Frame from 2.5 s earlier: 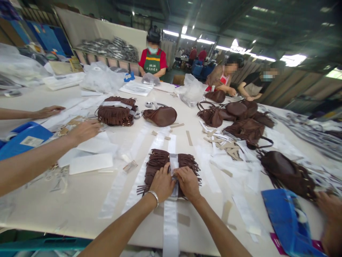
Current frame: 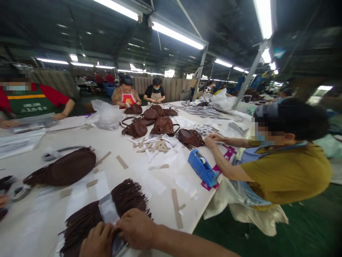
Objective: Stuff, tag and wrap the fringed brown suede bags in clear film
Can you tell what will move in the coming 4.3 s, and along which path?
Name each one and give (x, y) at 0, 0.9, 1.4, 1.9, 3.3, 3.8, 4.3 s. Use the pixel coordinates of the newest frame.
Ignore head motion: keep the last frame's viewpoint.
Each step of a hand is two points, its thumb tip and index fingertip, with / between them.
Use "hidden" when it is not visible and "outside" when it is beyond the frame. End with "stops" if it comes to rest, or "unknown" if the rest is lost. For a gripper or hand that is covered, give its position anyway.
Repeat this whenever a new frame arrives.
fringed brown suede bag with white wrapping band: (107, 218) hidden hidden (104, 228) (100, 230) (104, 226) (103, 227)
piece of clear tape: hidden hidden (219, 177) hidden (109, 231) hidden hidden

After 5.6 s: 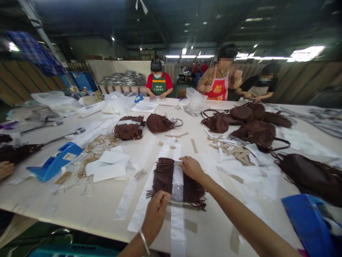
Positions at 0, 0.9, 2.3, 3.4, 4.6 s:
fringed brown suede bag with white wrapping band: (177, 183) (181, 180) (144, 136) (128, 120) (155, 109)
fringed brown suede bag with coiled strap: (159, 124) (159, 124) (159, 124) (159, 124) (181, 164)
left hand: (170, 194)/(172, 198) (176, 195)/(175, 196) (141, 141)/(147, 140) (130, 125)/(128, 120) (165, 152)/(172, 154)

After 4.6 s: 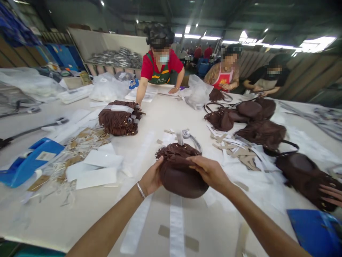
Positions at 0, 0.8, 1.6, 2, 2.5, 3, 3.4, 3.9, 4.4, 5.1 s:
fringed brown suede bag with coiled strap: (182, 171) (178, 186) (178, 188) (178, 187) (178, 191) (178, 190) (178, 188) (178, 189) (179, 187) (180, 191)
left hand: (165, 161)/(173, 162) (163, 196)/(157, 183) (166, 199)/(164, 193) (166, 206)/(162, 191) (159, 199)/(160, 192) (159, 202)/(158, 196) (163, 213)/(158, 212) (161, 215)/(153, 209) (173, 209)/(171, 212) (168, 214)/(161, 207)
right hand: (194, 167)/(186, 163) (196, 202)/(201, 185) (208, 172)/(204, 169) (201, 208)/(200, 192) (201, 213)/(194, 207) (198, 216)/(193, 213) (197, 216)/(191, 213) (196, 217)/(189, 213) (196, 218)/(188, 212) (177, 156)/(182, 160)

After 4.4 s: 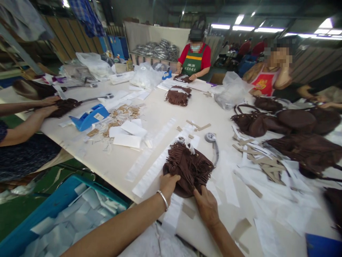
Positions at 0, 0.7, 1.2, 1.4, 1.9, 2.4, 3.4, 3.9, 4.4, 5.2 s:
fringed brown suede bag with coiled strap: (188, 169) (188, 170) (187, 166) (186, 168) (182, 166) (186, 168) (185, 168) (184, 168) (184, 171) (184, 172)
left hand: (180, 177)/(178, 179) (175, 179)/(170, 174) (174, 179)/(174, 175) (174, 179)/(173, 179) (174, 180)/(171, 180) (172, 184)/(171, 180) (164, 171)/(167, 175) (162, 169)/(169, 171) (162, 172)/(165, 178) (159, 176)/(164, 177)
right hand: (197, 194)/(192, 187) (194, 139)/(198, 144) (179, 142)/(182, 148) (178, 142)/(180, 147) (187, 150)/(185, 148) (175, 161)/(172, 159) (178, 163)/(177, 157) (177, 163)/(176, 158) stops

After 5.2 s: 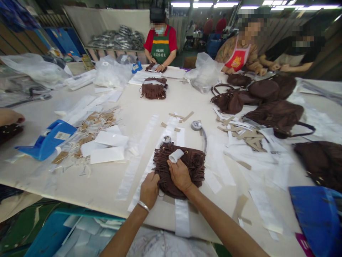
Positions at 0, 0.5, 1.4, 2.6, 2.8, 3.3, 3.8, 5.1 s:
fringed brown suede bag with coiled strap: (179, 171) (181, 169) (177, 170) (180, 158) (179, 157) (179, 157) (179, 157) (180, 162)
left hand: (154, 183)/(160, 184) (164, 183)/(169, 170) (174, 186)/(171, 169) (162, 151)/(166, 146) (165, 142)/(171, 139) (167, 144)/(170, 145) stops
right hand: (170, 166)/(167, 162) (169, 168)/(165, 164) (177, 175)/(170, 169) (187, 139)/(186, 143) (187, 138)/(185, 143) (188, 137)/(185, 144) (191, 138)/(189, 146) (189, 140)/(189, 144)

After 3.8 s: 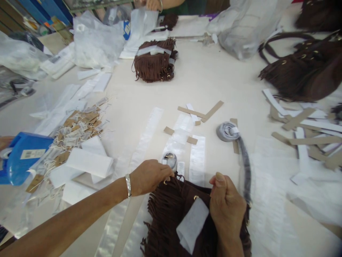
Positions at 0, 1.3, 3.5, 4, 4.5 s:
fringed brown suede bag with coiled strap: (192, 220) (193, 229) outside outside outside
left hand: (167, 178)/(173, 178) (169, 184)/(173, 178) outside outside outside
right hand: (219, 176)/(212, 184) (213, 173)/(211, 175) unknown

